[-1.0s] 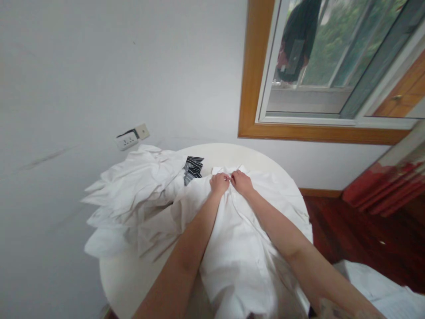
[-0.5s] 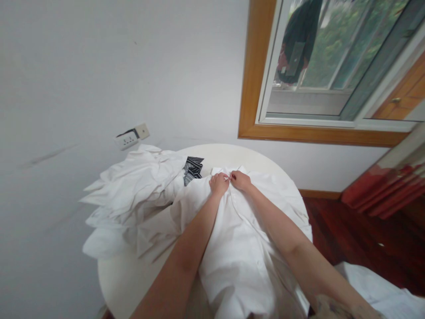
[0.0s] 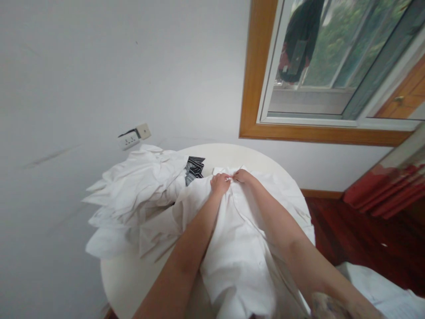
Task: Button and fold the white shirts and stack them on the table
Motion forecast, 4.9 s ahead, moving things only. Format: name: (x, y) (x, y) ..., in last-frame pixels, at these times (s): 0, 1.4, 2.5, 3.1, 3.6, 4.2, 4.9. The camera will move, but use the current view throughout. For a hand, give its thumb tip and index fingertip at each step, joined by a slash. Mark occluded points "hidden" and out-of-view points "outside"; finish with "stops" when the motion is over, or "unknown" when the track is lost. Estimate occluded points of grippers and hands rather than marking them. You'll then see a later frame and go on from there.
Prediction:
white button-up shirt: (244, 235) (248, 237) (242, 222) stops
left hand: (229, 180)/(229, 178) (230, 192)/(230, 182) (226, 189)/(226, 181) (225, 190)/(228, 184) (229, 186)/(231, 186) stops

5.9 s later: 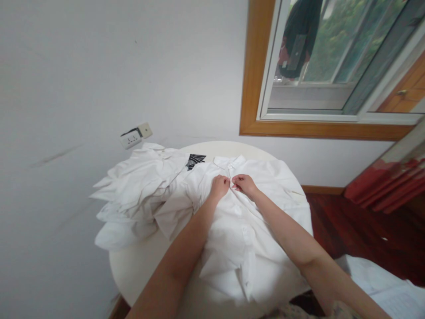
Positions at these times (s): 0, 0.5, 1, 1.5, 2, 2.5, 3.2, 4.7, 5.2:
white button-up shirt: (242, 215) (241, 215) (242, 215) (242, 216) (240, 215) (239, 202) (239, 196) stops
left hand: (228, 179)/(229, 183) (229, 178)/(228, 184) (228, 178)/(229, 182) (230, 180)/(229, 181) (227, 182)/(226, 175) (225, 173)/(224, 165) (228, 182)/(226, 174) (229, 184)/(229, 183) (229, 183)/(228, 186)

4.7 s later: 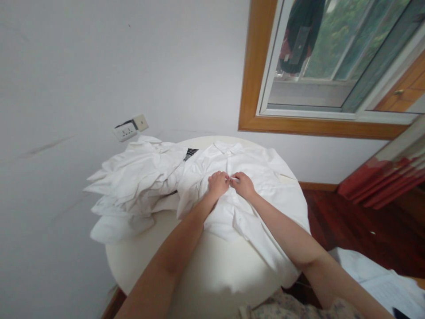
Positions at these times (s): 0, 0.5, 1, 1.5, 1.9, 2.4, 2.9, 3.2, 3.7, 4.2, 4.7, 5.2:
white button-up shirt: (236, 191) (236, 191) (236, 191) (235, 191) (236, 191) (235, 191) (235, 190) (235, 190) (236, 187) (235, 178) stops
left hand: (228, 179)/(227, 178) (228, 178)/(227, 181) (228, 177)/(227, 181) (226, 179)/(228, 181) (225, 176)/(226, 181) (225, 177)/(227, 181) (226, 176)/(227, 180) (226, 177)/(227, 180) (226, 176)/(226, 176) (224, 171)/(223, 168) (225, 182)/(224, 174) (224, 183)/(227, 180)
right hand: (233, 181)/(231, 180) (234, 179)/(231, 178) (233, 180)/(230, 178) (234, 179)/(230, 179) (231, 180)/(229, 180) (231, 181)/(228, 179) (231, 176)/(231, 180) (232, 176)/(231, 179) (242, 189)/(238, 182) (236, 178)/(234, 173) (243, 177)/(242, 171) (235, 181)/(234, 183)

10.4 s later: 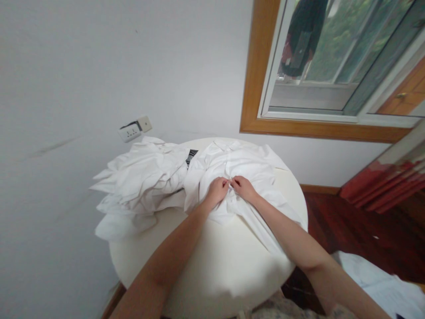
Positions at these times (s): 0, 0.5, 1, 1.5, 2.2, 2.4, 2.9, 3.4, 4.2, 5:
white button-up shirt: (235, 177) (235, 178) (235, 177) (235, 178) (236, 179) (236, 178) (239, 172) (237, 173) (239, 172) (244, 174)
left hand: (226, 183)/(228, 186) (227, 182)/(228, 185) (228, 182)/(230, 185) (229, 183)/(232, 183) (235, 191)/(228, 182) (237, 194)/(227, 180) (233, 180)/(229, 170) (222, 196)/(215, 187) (222, 187)/(220, 185) unknown
right hand: (231, 181)/(232, 187) (231, 181)/(231, 186) (233, 179)/(233, 185) (238, 187)/(235, 189) (239, 192)/(234, 190) (243, 197)/(235, 192) (246, 198)/(241, 195) (257, 201)/(251, 192) (273, 206)/(265, 197) (258, 190)/(254, 192)

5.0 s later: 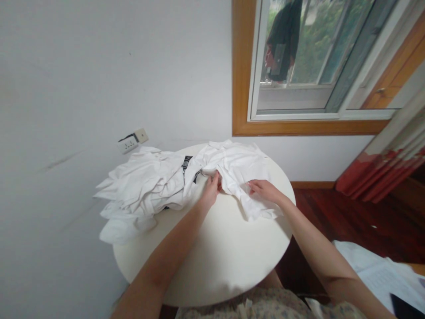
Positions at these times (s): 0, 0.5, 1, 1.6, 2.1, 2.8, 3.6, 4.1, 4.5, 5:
white button-up shirt: (235, 173) (236, 173) (235, 174) (234, 175) (234, 175) (231, 178) (231, 180) (233, 182) stops
right hand: (248, 186)/(245, 189) (237, 198)/(234, 193) (240, 192)/(238, 193) (247, 182)/(247, 184) (249, 179)/(247, 181) (244, 187)/(237, 193) (270, 216)/(258, 207) (286, 215)/(271, 209) (249, 192)/(245, 184) (235, 191)/(235, 181)

